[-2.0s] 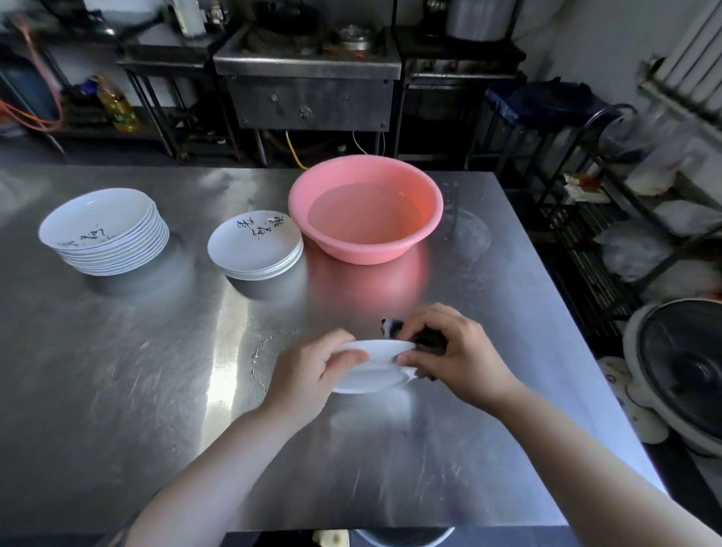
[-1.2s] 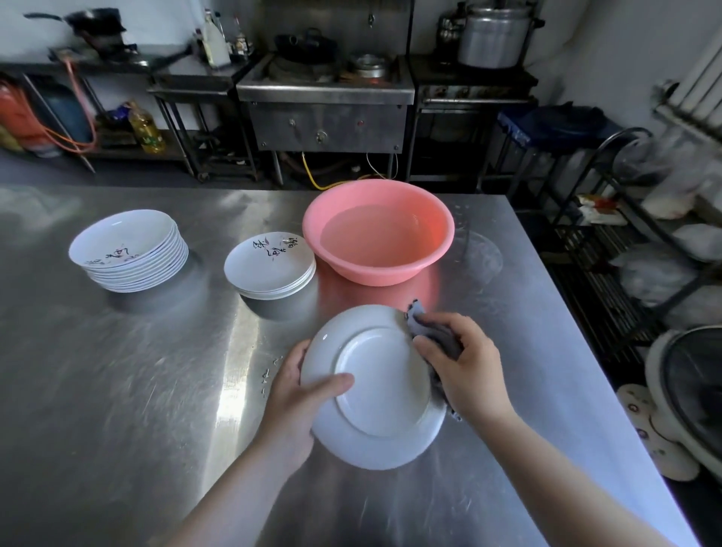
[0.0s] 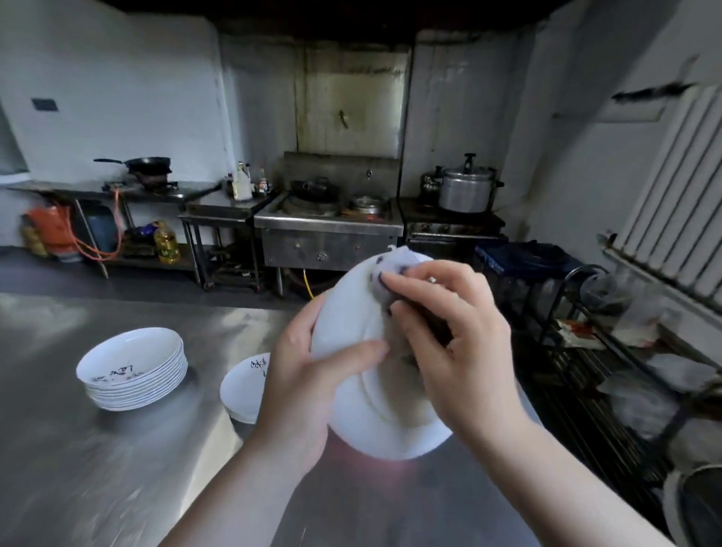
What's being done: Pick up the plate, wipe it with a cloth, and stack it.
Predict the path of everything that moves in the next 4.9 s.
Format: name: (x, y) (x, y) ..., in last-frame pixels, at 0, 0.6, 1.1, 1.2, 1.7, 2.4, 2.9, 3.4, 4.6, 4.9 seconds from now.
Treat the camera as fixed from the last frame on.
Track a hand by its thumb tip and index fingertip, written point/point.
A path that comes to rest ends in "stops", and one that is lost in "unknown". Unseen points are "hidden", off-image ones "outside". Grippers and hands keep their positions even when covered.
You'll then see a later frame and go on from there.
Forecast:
white plate with calligraphy: (384, 356) (419, 345) (419, 306) (418, 308) (423, 346) (432, 369) (413, 300) (426, 300) (394, 405) (377, 417)
gray cloth: (406, 302) (401, 245) (483, 308) (481, 305) (475, 268) (456, 281) (439, 327) (505, 311) (402, 313) (456, 355)
left hand: (386, 350)/(377, 286) (415, 324)/(411, 258) (389, 294)/(372, 254) (389, 294)/(363, 255) (402, 315)/(384, 262) (410, 334)/(404, 276) (380, 303)/(363, 275) (375, 293)/(330, 260) (377, 376)/(364, 305) (330, 391)/(329, 329)
right hand: (398, 302)/(384, 275) (421, 258)/(389, 239) (478, 316)/(473, 288) (477, 317)/(470, 289) (469, 280)/(453, 254) (466, 282)/(439, 272) (438, 345)/(422, 319) (507, 326)/(501, 294) (420, 326)/(393, 305) (460, 366)/(445, 334)

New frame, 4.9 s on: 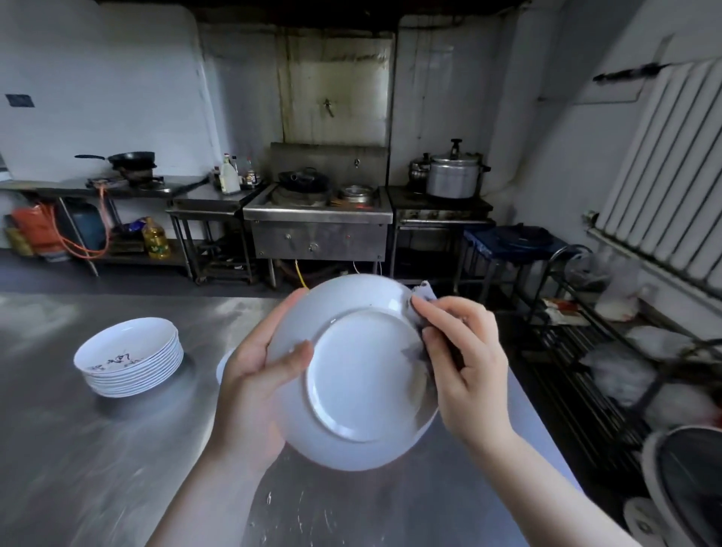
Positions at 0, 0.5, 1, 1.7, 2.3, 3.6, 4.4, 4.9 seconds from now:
white plate with calligraphy: (357, 372) (350, 426) (359, 382) (328, 405) (212, 408) (255, 361) stops
gray cloth: (428, 316) (413, 386) (431, 399) (391, 431) (291, 403) (260, 380) (177, 373) (185, 374)
left hand: (313, 350)/(310, 296) (356, 420)/(376, 367) (368, 409)/(327, 345) (314, 445)/(289, 392) (192, 442)/(165, 394) (246, 390)/(217, 361) (109, 365)/(89, 372) (97, 365)/(73, 361)
right hand: (432, 326)/(417, 297) (392, 383)/(379, 369) (409, 389)/(410, 388) (376, 430)/(371, 415) (285, 392)/(282, 382) (256, 375)/(252, 363) (175, 374)/(167, 355) (184, 372)/(175, 359)

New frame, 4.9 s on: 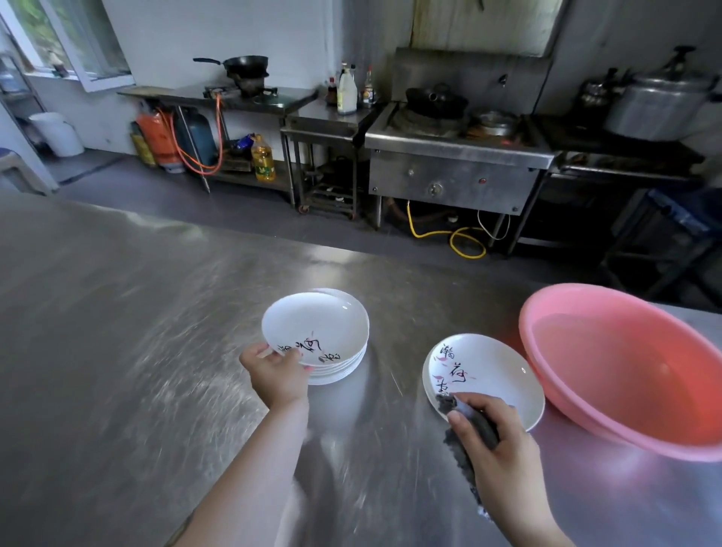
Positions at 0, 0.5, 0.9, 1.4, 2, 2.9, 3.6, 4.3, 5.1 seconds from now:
white plate with calligraphy: (315, 328) (543, 505) outside outside outside outside outside outside outside
gray cloth: (466, 435) outside outside outside outside outside outside outside outside
left hand: (297, 354)/(271, 345) (496, 536)/(465, 485) outside outside outside outside outside outside outside
right hand: (450, 421)/(454, 412) outside outside outside outside outside outside outside outside

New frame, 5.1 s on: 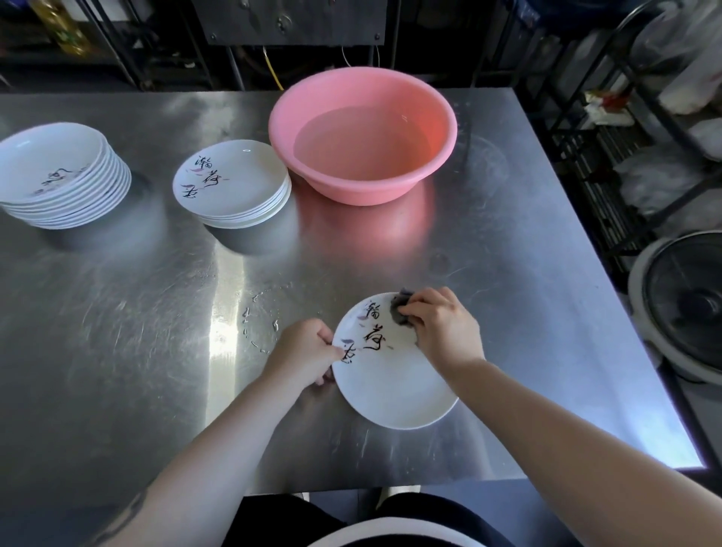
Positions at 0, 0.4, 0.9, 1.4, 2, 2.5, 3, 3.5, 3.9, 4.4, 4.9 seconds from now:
white plate with calligraphy: (398, 361) (393, 359) (394, 347) (393, 341) (396, 339) (381, 325) (347, 303) (229, 59) outside outside outside
gray cloth: (403, 308) (394, 311) (406, 306) (410, 350) (411, 354) (423, 277) (417, 245) outside outside outside outside
left hand: (336, 352)/(331, 347) (341, 334)/(330, 340) (339, 329)/(327, 337) (325, 342)/(312, 339) (367, 393)/(368, 367) (364, 293)/(344, 301) (328, 320)/(315, 277) (226, 62)/outside outside outside outside
right hand: (417, 321)/(401, 318) (409, 322)/(393, 321) (423, 317)/(402, 314) (423, 360)/(407, 355) (422, 361)/(408, 355) (419, 268)/(409, 264) (414, 226)/(407, 210) outside unknown

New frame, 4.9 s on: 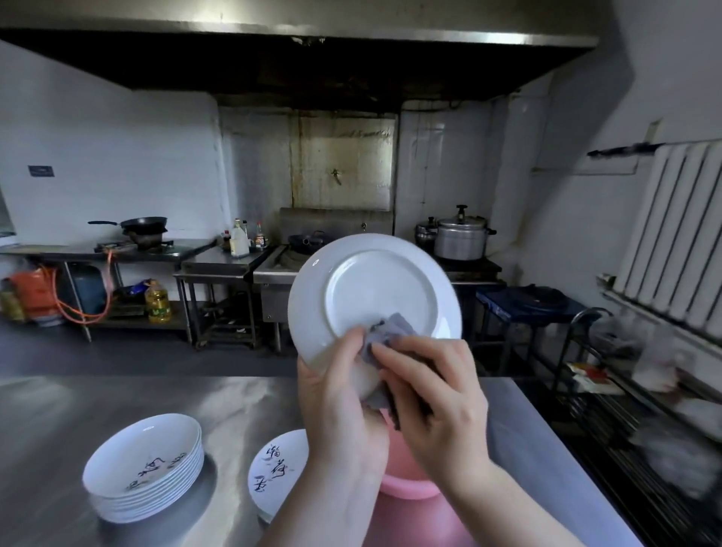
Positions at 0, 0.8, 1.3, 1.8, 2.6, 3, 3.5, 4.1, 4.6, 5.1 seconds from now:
white plate with calligraphy: (375, 320) (383, 370) (385, 427) (360, 378) (367, 432) (371, 399) (358, 418) (266, 477) (274, 471) (290, 470)
gray cloth: (389, 350) (399, 343) (422, 339) (456, 384) (453, 430) (442, 428) (414, 469) (324, 490) (313, 490) (309, 493)
left hand: (365, 331)/(359, 314) (367, 366)/(325, 303) (378, 417)/(372, 351) (338, 386)/(314, 335) (358, 440)/(377, 394) (376, 442)/(316, 370) (360, 446)/(332, 413) (258, 522)/(235, 454) (274, 516)/(247, 451) (285, 517)/(260, 464)
right hand: (399, 356)/(386, 340) (411, 346)/(395, 328) (416, 337)/(402, 320) (450, 371)/(447, 347) (423, 402)/(422, 390) (430, 406)/(430, 404) (403, 447)/(396, 445) (315, 473)/(308, 455) (309, 477)/(303, 460) (305, 483)/(300, 461)

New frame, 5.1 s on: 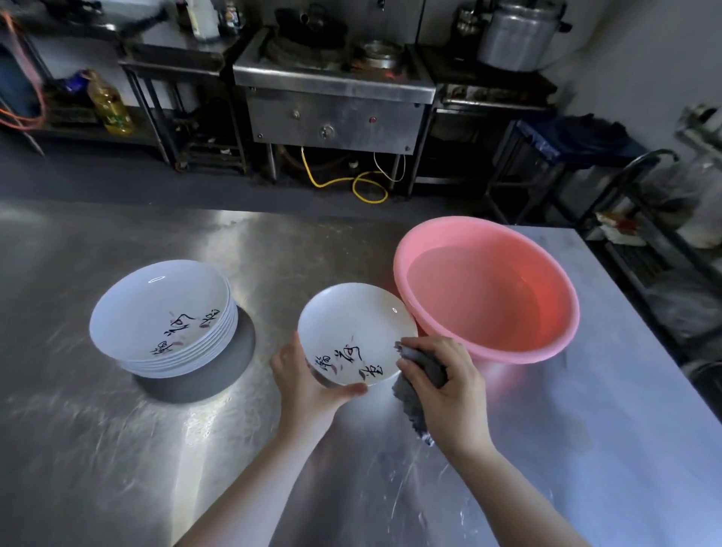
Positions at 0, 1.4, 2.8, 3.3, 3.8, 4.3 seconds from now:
white plate with calligraphy: (160, 310) (164, 306) outside outside outside outside
gray cloth: (415, 381) (277, 388) outside outside (457, 525) (450, 491)
left hand: (375, 396)/(323, 330) (135, 336)/(100, 332) outside (393, 545)/(402, 535) outside (385, 532)/(393, 524)
right hand: (400, 364)/(402, 346) (266, 376)/(251, 357) outside/(479, 529) outside (469, 537)/(452, 527) (454, 506)/(442, 507)

